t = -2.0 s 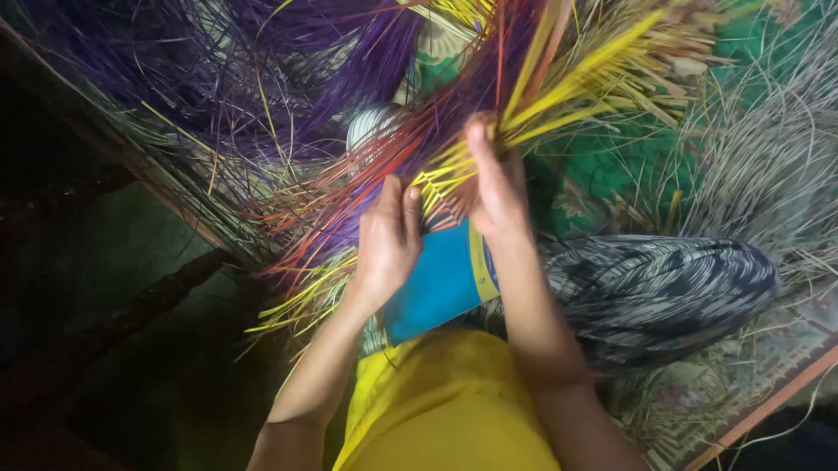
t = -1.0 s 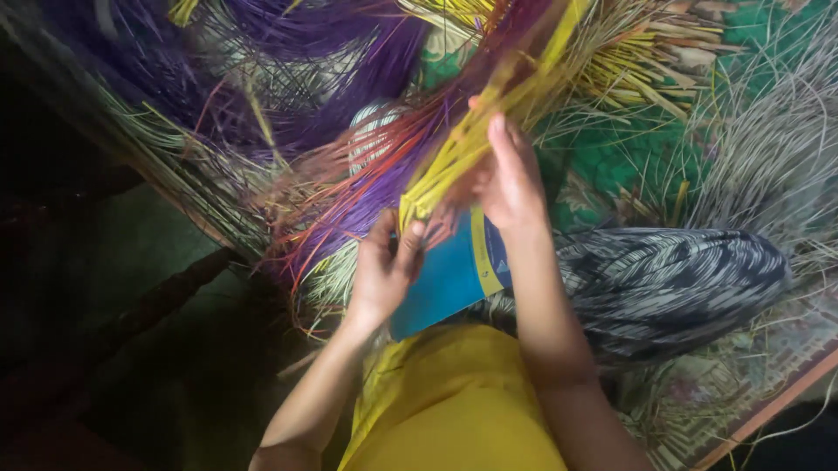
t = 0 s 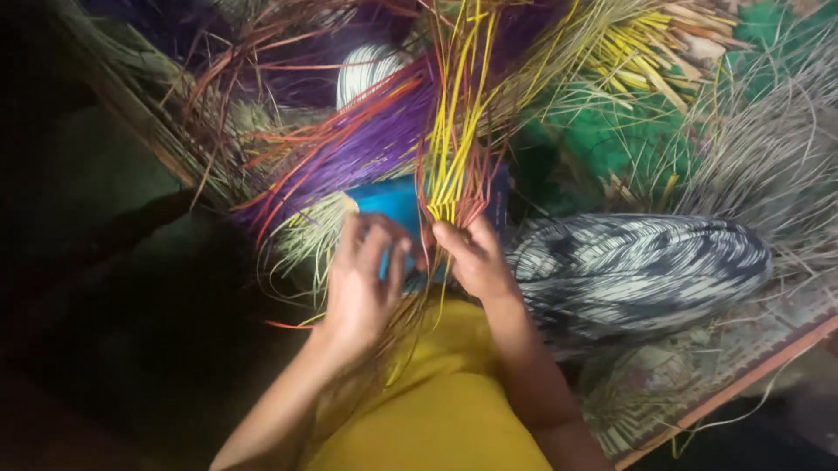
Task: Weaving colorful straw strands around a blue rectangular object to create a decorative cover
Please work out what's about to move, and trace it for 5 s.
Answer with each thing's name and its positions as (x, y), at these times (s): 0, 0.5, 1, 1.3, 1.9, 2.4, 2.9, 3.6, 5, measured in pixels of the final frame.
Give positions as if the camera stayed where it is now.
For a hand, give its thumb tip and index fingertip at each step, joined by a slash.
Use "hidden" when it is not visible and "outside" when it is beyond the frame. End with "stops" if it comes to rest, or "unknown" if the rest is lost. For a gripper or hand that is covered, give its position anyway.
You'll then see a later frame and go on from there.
thick blue book: (412, 229) (422, 222) (399, 165) (412, 150) (429, 156) (417, 146) (423, 160) stops
yellow and red straw weaving: (452, 216) (433, 221) (399, 193) (421, 202) (398, 202) (383, 196) (383, 206) stops
left hand: (412, 243)/(406, 245) (384, 203)/(352, 174) (355, 205)/(288, 170) (390, 218)/(327, 178) (384, 230)/(372, 210) (393, 222)/(397, 210) (382, 238)/(380, 212) (386, 239)/(342, 168) (398, 262)/(348, 187)
right hand: (433, 230)/(441, 195) (422, 234)/(415, 203) (411, 176)/(392, 202) (425, 185)/(444, 227) (418, 185)/(448, 145) (411, 173)/(375, 162) (400, 183)/(361, 161) (397, 182)/(372, 165) (383, 180)/(358, 176)

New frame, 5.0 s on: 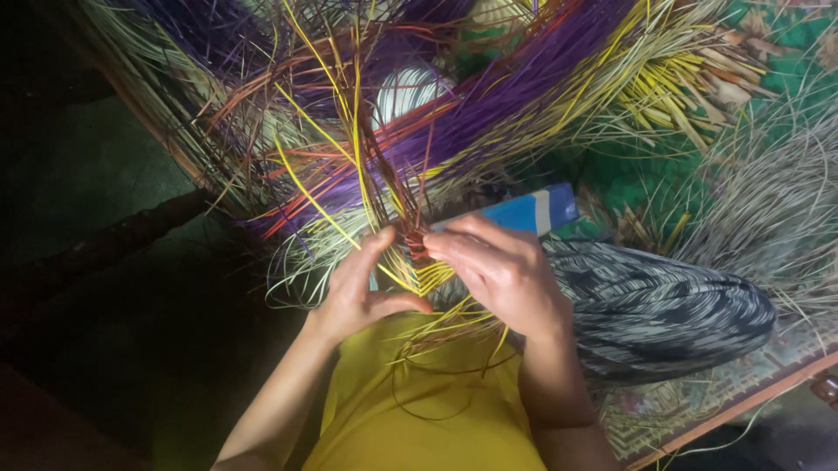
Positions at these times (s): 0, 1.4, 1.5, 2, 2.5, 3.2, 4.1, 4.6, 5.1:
thick blue book: (478, 228) (474, 222) (471, 224) (494, 196) (494, 196) (545, 181) (557, 147) (442, 152) (425, 145)
yellow and red straw weaving: (422, 262) (469, 242) (474, 240) (439, 224) (453, 201) (464, 202) (417, 325) (414, 238) (414, 169)
left hand: (427, 306)/(388, 234) (436, 274)/(377, 244) (424, 264)/(366, 223) (422, 240)/(387, 207) (465, 228)/(441, 176) (474, 219)/(456, 181) (392, 392)/(400, 362) (435, 270)/(406, 211) (412, 187)/(410, 139)
right hand: (437, 249)/(415, 245) (472, 257)/(501, 224) (476, 251)/(507, 232) (443, 235)/(458, 254) (443, 233)/(449, 250) (469, 195)/(485, 159) (521, 285)/(610, 233) (453, 259)/(503, 229) (489, 207)/(494, 185)

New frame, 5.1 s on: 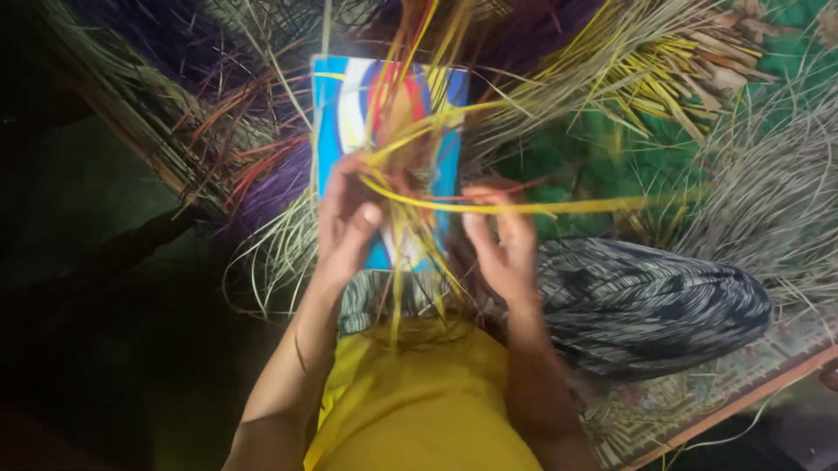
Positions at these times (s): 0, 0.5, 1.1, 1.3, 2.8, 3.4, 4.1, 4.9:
thick blue book: (389, 164) (389, 164) (380, 168) (375, 162) (363, 184) (362, 208) stops
yellow and red straw weaving: (380, 186) (454, 225) (463, 211) (465, 195) (391, 203) (372, 224) (373, 233) (369, 235)
left hand: (376, 206)/(375, 155) (437, 216)/(453, 200) (403, 223)/(354, 171) (389, 218)/(358, 182) (315, 102)/(269, 56) (356, 274)/(331, 253) (361, 247)/(347, 245) (376, 254)/(350, 240)
right hand: (466, 216)/(469, 194) (471, 227)/(482, 200) (473, 215)/(482, 206) (473, 203)/(491, 186) (429, 206)/(441, 201) (431, 216)/(443, 221) (473, 261)/(447, 213) (428, 225)/(438, 209)

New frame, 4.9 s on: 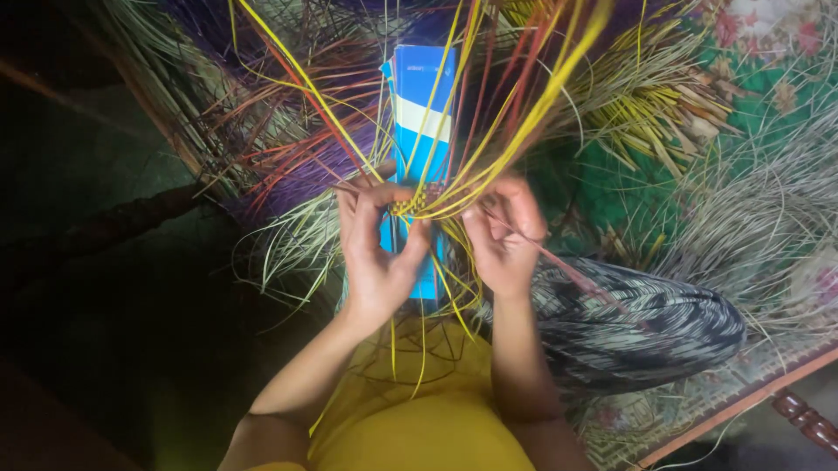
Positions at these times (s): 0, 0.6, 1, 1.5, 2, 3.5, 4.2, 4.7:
thick blue book: (422, 170) (422, 170) (422, 170) (422, 170) (422, 170) (442, 163) (443, 148) (443, 148)
yellow and red straw weaving: (419, 201) (415, 205) (423, 208) (430, 205) (431, 204) (433, 176) (427, 177) (426, 186)
left hand: (430, 214)/(412, 197) (403, 207)/(368, 190) (403, 208)/(364, 193) (413, 201)/(372, 193) (409, 196)/(371, 196) (383, 247)/(402, 163) (394, 227)/(407, 196) (407, 219)/(402, 193)
right hand: (466, 204)/(477, 189) (454, 206)/(452, 199) (458, 213)/(436, 224) (469, 204)/(462, 204) (466, 199)/(458, 197) (496, 171)/(511, 175) (466, 162)/(489, 138) (510, 124)/(524, 109)

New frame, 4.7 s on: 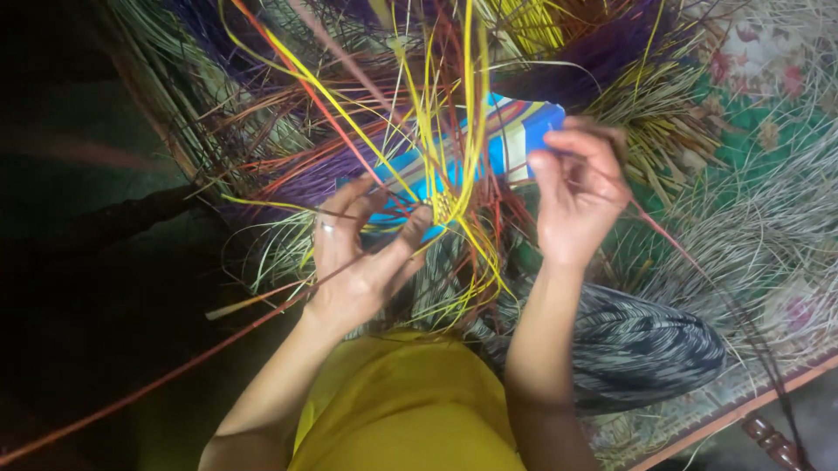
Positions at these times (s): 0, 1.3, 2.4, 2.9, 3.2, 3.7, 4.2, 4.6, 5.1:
yellow and red straw weaving: (448, 207) (450, 203) (454, 197) (452, 190) (448, 193) (447, 194) (454, 187) (447, 184) (445, 185)
left hand: (423, 236)/(424, 213) (423, 236)/(432, 212) (425, 243)/(437, 214) (423, 221)/(438, 202) (421, 225)/(446, 198) (420, 231)/(413, 196) (390, 298)/(344, 244) (323, 245)/(334, 236) (348, 215)/(340, 211)
right hand: (538, 154)/(550, 139) (598, 127)/(585, 124) (495, 179)/(488, 191) (495, 192)/(487, 185) (497, 190)/(480, 188) (485, 190)/(486, 174) (457, 204)/(502, 162) (446, 202)/(490, 164) (445, 202)/(493, 165)

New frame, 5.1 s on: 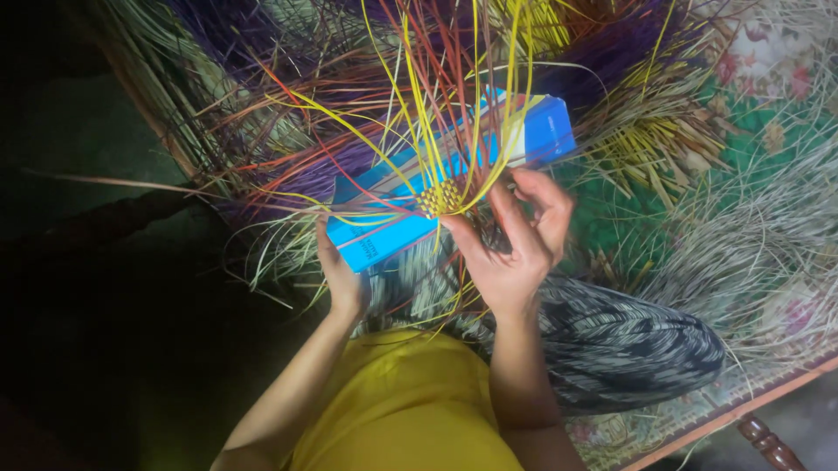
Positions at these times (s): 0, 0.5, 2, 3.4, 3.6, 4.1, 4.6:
thick blue book: (448, 181) (455, 180) (460, 157) stops
yellow and red straw weaving: (443, 198) (455, 196) (457, 188) (470, 196) (462, 197) (453, 184) (456, 189)
left hand: (344, 222)/(336, 218) (343, 216)/(335, 212) (446, 229)/(419, 210) (446, 217)/(455, 191) (447, 213)/(448, 198) (440, 206)/(443, 207) (436, 216)/(448, 198)
right hand: (443, 214)/(491, 178) (452, 212)/(497, 178) (465, 212)/(500, 172) (453, 227)/(506, 157) (471, 205)/(467, 194) (492, 233)/(477, 237) (475, 234)/(467, 244)

